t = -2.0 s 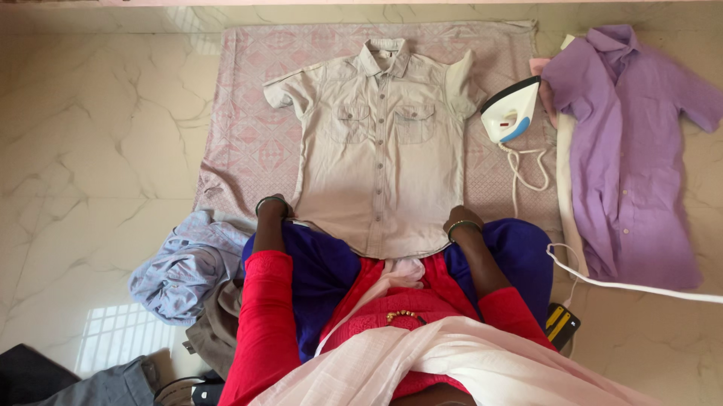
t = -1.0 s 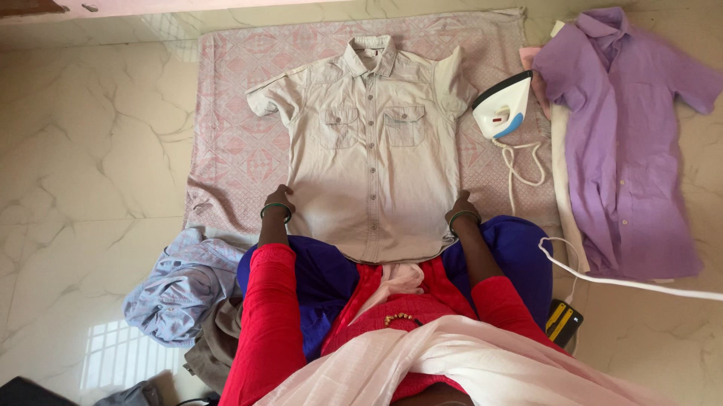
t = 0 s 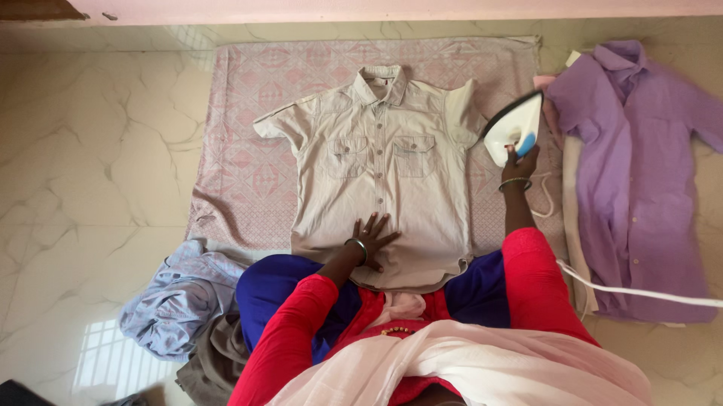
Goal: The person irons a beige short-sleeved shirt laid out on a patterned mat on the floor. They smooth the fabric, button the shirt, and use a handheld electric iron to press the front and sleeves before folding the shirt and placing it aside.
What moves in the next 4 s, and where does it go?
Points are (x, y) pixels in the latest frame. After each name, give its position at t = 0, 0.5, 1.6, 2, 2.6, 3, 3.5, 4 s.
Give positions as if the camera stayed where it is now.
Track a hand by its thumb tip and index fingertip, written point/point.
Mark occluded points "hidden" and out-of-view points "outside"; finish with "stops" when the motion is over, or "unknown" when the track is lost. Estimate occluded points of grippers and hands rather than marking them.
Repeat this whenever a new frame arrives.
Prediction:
white and blue electric iron: (514, 131) (436, 129) (411, 119) (420, 113) (433, 120) (426, 132) (358, 139) (351, 102)
right hand: (508, 139)/(525, 134) (439, 114)/(452, 85) (411, 113)/(422, 85) (420, 109)/(432, 75) (433, 120)/(450, 84) (427, 121)/(434, 95) (361, 157)/(364, 120) (352, 127)/(354, 80)

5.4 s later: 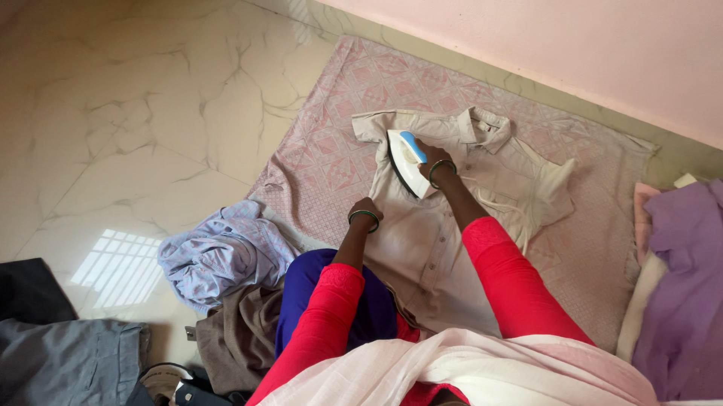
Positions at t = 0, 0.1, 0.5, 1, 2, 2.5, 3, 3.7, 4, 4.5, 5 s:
beige short-sleeved shirt: (441, 220) (441, 224) (431, 229) (429, 229) (432, 224) (430, 225) (426, 226) (444, 231) (440, 234) (443, 230) (440, 227)
white and blue electric iron: (409, 161) (410, 163) (403, 174) (404, 172) (391, 144) (381, 147) (393, 158) (444, 153) (446, 179) (448, 168) (561, 224)
left hand: (377, 212)/(368, 205) (378, 201)/(369, 195) (377, 157)/(374, 162) (341, 151)/(336, 149) (385, 236)/(369, 205) (376, 236)/(368, 213) (381, 237)/(364, 210) (377, 238)/(361, 208) (376, 240)/(360, 210) (377, 241)/(361, 207) (373, 235)/(363, 208)
right hand: (421, 166)/(417, 137) (423, 168)/(420, 138) (414, 180)/(412, 149) (413, 180)/(412, 148) (406, 146)/(398, 119) (397, 150)/(385, 124) (401, 162)/(402, 132) (448, 153)/(457, 134) (446, 186)/(465, 160) (449, 174)/(463, 165) (554, 259)/(576, 248)

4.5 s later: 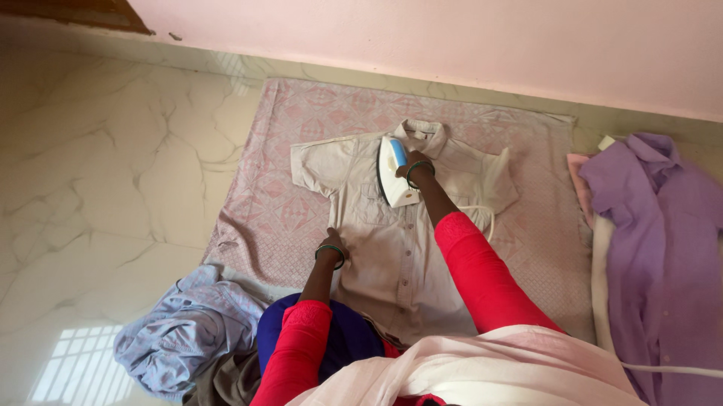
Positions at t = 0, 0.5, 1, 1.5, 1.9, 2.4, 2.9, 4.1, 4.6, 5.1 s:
white and blue electric iron: (395, 171) (504, 196) outside (532, 213) (532, 222) (531, 201) stops
left hand: (349, 257)/(326, 229) (344, 253)/(328, 229) (340, 252)/(327, 224) (344, 251)/(330, 223) (346, 250)/(332, 223) (349, 254)/(325, 227) (340, 248)/(323, 226) (365, 260)/(347, 228) (365, 228)/(359, 215) (367, 225)/(362, 211)
right hand: (398, 176)/(408, 165) (508, 228)/(523, 213) (683, 279)/(712, 277) (510, 229)/(536, 227) (511, 235)/(540, 225) (481, 252)/(501, 249) (452, 272)/(465, 245) (430, 234)/(437, 223) (415, 159)/(419, 145) (405, 162)/(422, 136)

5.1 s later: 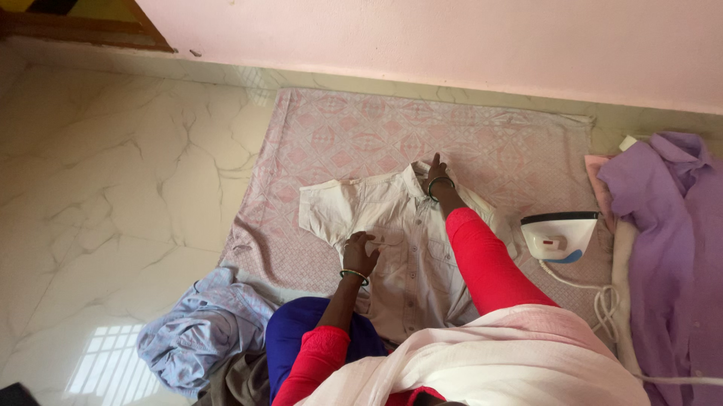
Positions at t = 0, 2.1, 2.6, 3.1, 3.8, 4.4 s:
beige short-sleeved shirt: (411, 250) hidden hidden hidden (664, 267) (664, 267)
left hand: (378, 252)/(372, 238) (377, 234)/(372, 226) (384, 235)/(382, 225) (383, 241)/(380, 229) (384, 246)/(381, 229) (369, 250)/(366, 235)

